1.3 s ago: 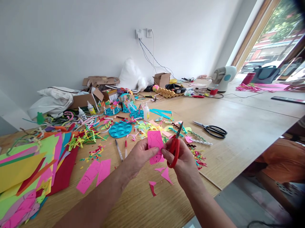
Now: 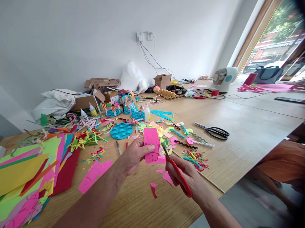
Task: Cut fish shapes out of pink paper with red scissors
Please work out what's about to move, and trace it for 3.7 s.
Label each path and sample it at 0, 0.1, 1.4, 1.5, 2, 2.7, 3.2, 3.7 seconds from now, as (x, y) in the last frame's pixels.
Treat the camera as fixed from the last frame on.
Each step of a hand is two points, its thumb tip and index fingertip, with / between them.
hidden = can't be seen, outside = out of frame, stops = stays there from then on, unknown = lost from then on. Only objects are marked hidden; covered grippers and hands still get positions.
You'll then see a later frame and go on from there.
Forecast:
red-handled scissors: (177, 172) (176, 172) (175, 178) (175, 178) (174, 179) (174, 180) stops
pink paper piece with fish drawing: (152, 145) (152, 145) (155, 149) (155, 149) (155, 149) (157, 150) stops
left hand: (159, 146)/(158, 145) (159, 147)/(157, 147) (164, 151)/(163, 152) (164, 151)/(163, 152) (164, 148)/(162, 153) stops
right hand: (164, 161)/(171, 174) (163, 161)/(170, 175) (165, 164)/(164, 180) (165, 165)/(164, 180) (165, 166)/(163, 181) (165, 167)/(165, 182) (165, 167)/(168, 183) (165, 168)/(164, 182)

